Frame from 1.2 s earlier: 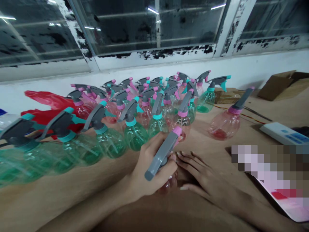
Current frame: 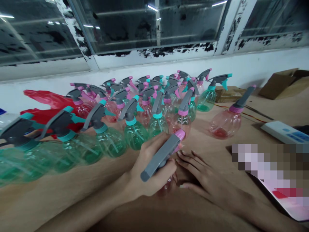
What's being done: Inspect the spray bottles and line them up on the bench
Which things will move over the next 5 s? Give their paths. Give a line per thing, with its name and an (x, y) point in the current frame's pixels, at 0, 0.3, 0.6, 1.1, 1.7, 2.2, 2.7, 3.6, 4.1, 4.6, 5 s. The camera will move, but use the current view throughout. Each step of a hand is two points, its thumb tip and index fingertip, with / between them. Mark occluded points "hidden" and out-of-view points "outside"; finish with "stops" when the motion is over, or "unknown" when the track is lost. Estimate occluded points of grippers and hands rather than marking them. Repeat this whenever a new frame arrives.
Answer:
pink spray bottle with grey trigger: (166, 168) (166, 168) (166, 165) (166, 166) (166, 166) (165, 167) (164, 167) (179, 165) (214, 172) (213, 132) (208, 120)
left hand: (170, 160)/(174, 160) (171, 161)/(170, 162) (171, 156)/(177, 150) (174, 157)/(178, 147) (173, 156)/(178, 146) (174, 156)/(177, 156) (172, 155)/(176, 156) (191, 151)/(193, 142) (239, 163)/(232, 141) (206, 158)/(200, 137) (193, 167)/(197, 153)
right hand: (185, 185)/(177, 160) (185, 185)/(177, 160) (185, 186)/(177, 160) (185, 186)/(177, 160) (185, 185)/(177, 160) (185, 185)/(177, 160) (185, 187)/(177, 160) (179, 199)/(177, 161) (204, 203)/(195, 166) (214, 149)/(212, 127) (208, 131)/(210, 117)

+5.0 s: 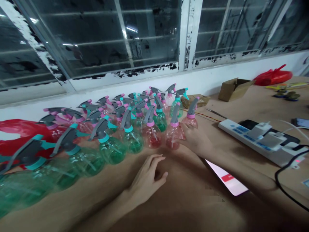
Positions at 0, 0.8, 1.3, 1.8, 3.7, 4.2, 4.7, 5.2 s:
pink spray bottle with grey trigger: (190, 120) (190, 121) (189, 122) (195, 121) (115, 189) (115, 190) (117, 188) (117, 188)
left hand: (164, 173)/(166, 159) (178, 155)/(180, 145) (178, 148)/(178, 137) (172, 160)/(175, 154) (115, 177)/(122, 171) (116, 179)/(122, 176) (117, 177)/(126, 165) (117, 178)/(127, 160)
right hand: (175, 138)/(175, 126) (189, 132)/(188, 129) (189, 129)/(195, 115) (193, 128)/(197, 118) (152, 196)/(146, 171) stops

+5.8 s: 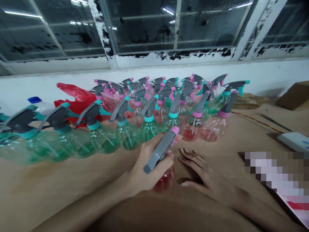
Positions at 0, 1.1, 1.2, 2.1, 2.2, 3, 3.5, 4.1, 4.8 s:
left hand: (171, 154)/(177, 154) (169, 155)/(173, 154) (168, 154)/(170, 155) (168, 153)/(170, 156) (169, 153)/(169, 157) (169, 151)/(175, 149) (168, 152)/(174, 150) (170, 151)/(177, 147) (171, 150)/(170, 156)

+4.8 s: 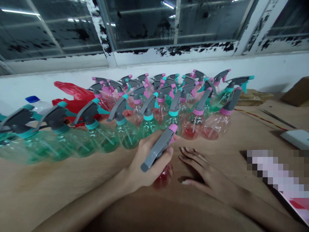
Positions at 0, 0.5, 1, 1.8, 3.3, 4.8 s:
pink spray bottle with grey trigger: (162, 162) (161, 162) (161, 162) (161, 161) (174, 161) (253, 115)
left hand: (171, 149)/(170, 155) (172, 148)/(175, 150) (171, 150)/(179, 142) (171, 150)/(179, 140) (184, 144)/(183, 142) (229, 151)/(229, 153)

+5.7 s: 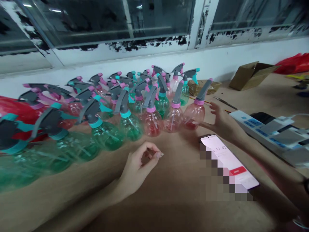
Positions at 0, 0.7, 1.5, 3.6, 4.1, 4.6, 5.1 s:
green spray bottle with grey trigger: outside outside hidden outside outside outside (61, 217)
left hand: (159, 154)/(158, 156) (62, 205)/(69, 203) unknown
right hand: (196, 124)/(209, 103) (100, 202)/(99, 193) outside (81, 186)/(44, 201) outside outside/(23, 200) outside/(85, 179)

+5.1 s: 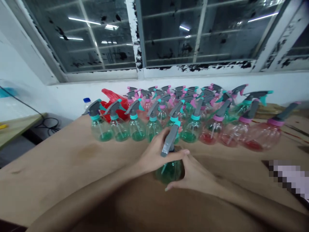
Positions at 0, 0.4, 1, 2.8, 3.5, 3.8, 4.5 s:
green spray bottle with grey trigger: (169, 160) (181, 155) (178, 146) (201, 144) (192, 147) (179, 146) (172, 144)
smartphone with lit screen: (291, 182) (291, 182) (291, 182) outside outside stops
left hand: (188, 152)/(182, 130) (193, 141)/(196, 130) (183, 137)/(192, 128) (208, 136)/(209, 128) (199, 138)/(202, 127) (185, 137)/(190, 127) (178, 138)/(184, 133)
right hand: (168, 188)/(167, 148) (181, 188)/(181, 141) (197, 172)/(191, 153) outside (251, 175)/(254, 158) (194, 162)/(188, 152) (181, 161)/(174, 148)

